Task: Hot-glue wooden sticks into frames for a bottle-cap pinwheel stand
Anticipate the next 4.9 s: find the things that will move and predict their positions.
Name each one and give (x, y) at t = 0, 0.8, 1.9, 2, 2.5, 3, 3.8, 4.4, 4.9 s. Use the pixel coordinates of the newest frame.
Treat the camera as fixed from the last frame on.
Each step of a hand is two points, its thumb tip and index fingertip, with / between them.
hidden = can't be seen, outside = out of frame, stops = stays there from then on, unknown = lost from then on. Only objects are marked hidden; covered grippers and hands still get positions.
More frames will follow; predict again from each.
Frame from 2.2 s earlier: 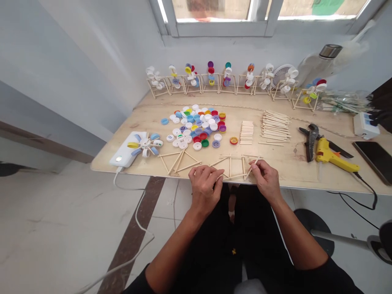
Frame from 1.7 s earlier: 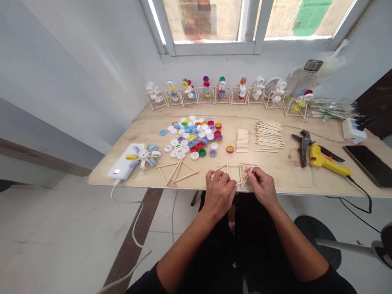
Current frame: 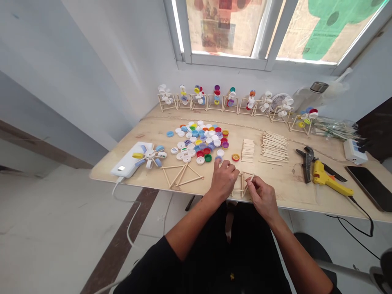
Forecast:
left hand: (237, 174)/(237, 177) (237, 174)/(236, 177) (237, 173)/(235, 177) (237, 173)/(235, 176) (238, 173)/(237, 175) (230, 184)/(233, 184) (230, 193)/(232, 192) (233, 192)/(234, 193) (236, 191)/(233, 194)
right hand: (249, 182)/(247, 185) (245, 183)/(243, 186) (245, 184)/(242, 187) (245, 184)/(242, 187) (245, 183)/(242, 184) (266, 188)/(263, 186) (336, 191)/(338, 179) (329, 185)/(329, 174) (325, 184)/(327, 175)

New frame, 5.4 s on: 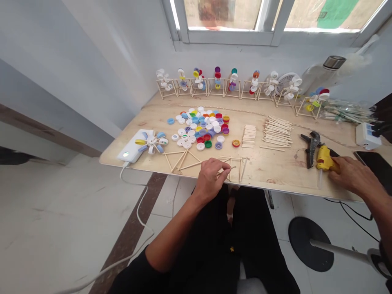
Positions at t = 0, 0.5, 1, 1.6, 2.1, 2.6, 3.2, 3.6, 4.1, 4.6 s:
yellow hot glue gun: (326, 161) (326, 160) (327, 161) (337, 156) (287, 192) (267, 195) (265, 197) (262, 198) stops
single wooden stick: (227, 170) (217, 172) (216, 171) (218, 174) (222, 183) (224, 189) (224, 190) stops
left hand: (228, 170)/(230, 172) (219, 161)/(219, 162) (216, 160)/(216, 160) (220, 163)/(220, 163) (226, 170)/(227, 173) (230, 176)/(231, 180) (233, 179)/(233, 182) stops
right hand: (329, 169)/(332, 161) (330, 169)/(333, 162) (329, 169)/(335, 160) (330, 169)/(335, 160) (280, 201)/(273, 189) (260, 205)/(256, 196) (259, 204)/(257, 203) (257, 205)/(260, 210) (256, 204)/(262, 210) (256, 204)/(263, 211)

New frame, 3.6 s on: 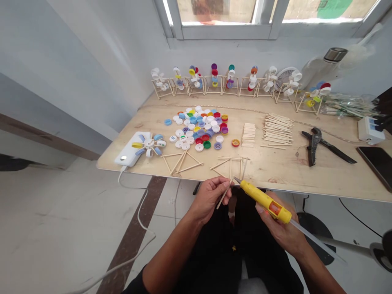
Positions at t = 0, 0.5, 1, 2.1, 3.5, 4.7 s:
yellow hot glue gun: (265, 202) (263, 201) (263, 201) (265, 203) hidden (331, 150)
single wooden stick: (224, 194) (224, 194) (224, 195) (225, 196) (231, 174) (236, 173)
left hand: (232, 183)/(233, 186) (233, 183)/(233, 186) (233, 183)/(233, 186) (234, 184)/(234, 187) (232, 176)/(234, 178) (234, 173)/(234, 176)

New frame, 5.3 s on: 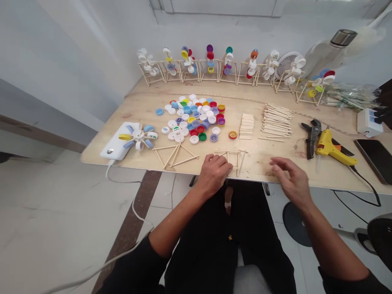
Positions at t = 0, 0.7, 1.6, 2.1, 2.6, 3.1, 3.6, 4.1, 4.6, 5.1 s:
wooden stick triangle: (223, 156) (223, 156) (223, 156) (223, 156) (223, 162) (221, 163) stops
left hand: (231, 168)/(230, 171) (231, 169)/(230, 172) (230, 170)/(230, 173) (232, 170)/(229, 173) (221, 167)/(226, 164) (207, 170)/(213, 164) (204, 169)/(208, 163) (203, 168)/(208, 163) (204, 170)/(209, 165) (201, 169)/(206, 161)
right hand: (276, 166)/(272, 161) (242, 165)/(242, 167) (241, 165)/(242, 168) (242, 165)/(243, 169) (244, 166)/(243, 167) (249, 167)/(246, 163) (249, 167)/(247, 163) (250, 168)/(247, 164) stops

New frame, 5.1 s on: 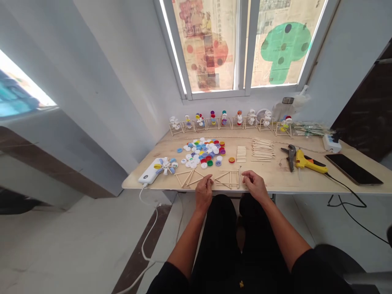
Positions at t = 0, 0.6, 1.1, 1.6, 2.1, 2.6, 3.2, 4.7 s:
left hand: (209, 182)/(212, 176) (211, 185)/(212, 180) (214, 185)/(215, 184) (214, 184)/(215, 183) (212, 182)/(216, 182) (212, 182)/(215, 181) stops

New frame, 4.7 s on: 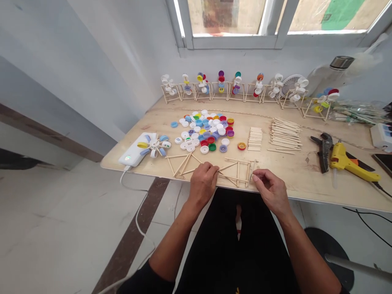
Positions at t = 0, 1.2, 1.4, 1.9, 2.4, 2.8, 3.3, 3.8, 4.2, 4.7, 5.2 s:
wooden stick frame with crossbars: (249, 171) (261, 174) (261, 175) (264, 175) (271, 175) stops
single wooden stick: (237, 180) (248, 183) (249, 183) (250, 183) (256, 182) stops
left hand: (217, 172)/(219, 171) (216, 172)/(219, 171) (216, 172)/(219, 171) (215, 172)/(220, 170) (216, 172)/(220, 170) (217, 172)/(219, 170) (219, 172)/(221, 170) (221, 167)/(221, 164) (224, 163)/(222, 160) (229, 163)/(225, 154) (233, 165)/(228, 155)
right hand: (254, 177)/(253, 176) (265, 178)/(266, 184) (265, 179)/(266, 184) (266, 179)/(268, 184) (274, 179)/(275, 183) (282, 181)/(280, 183) stops

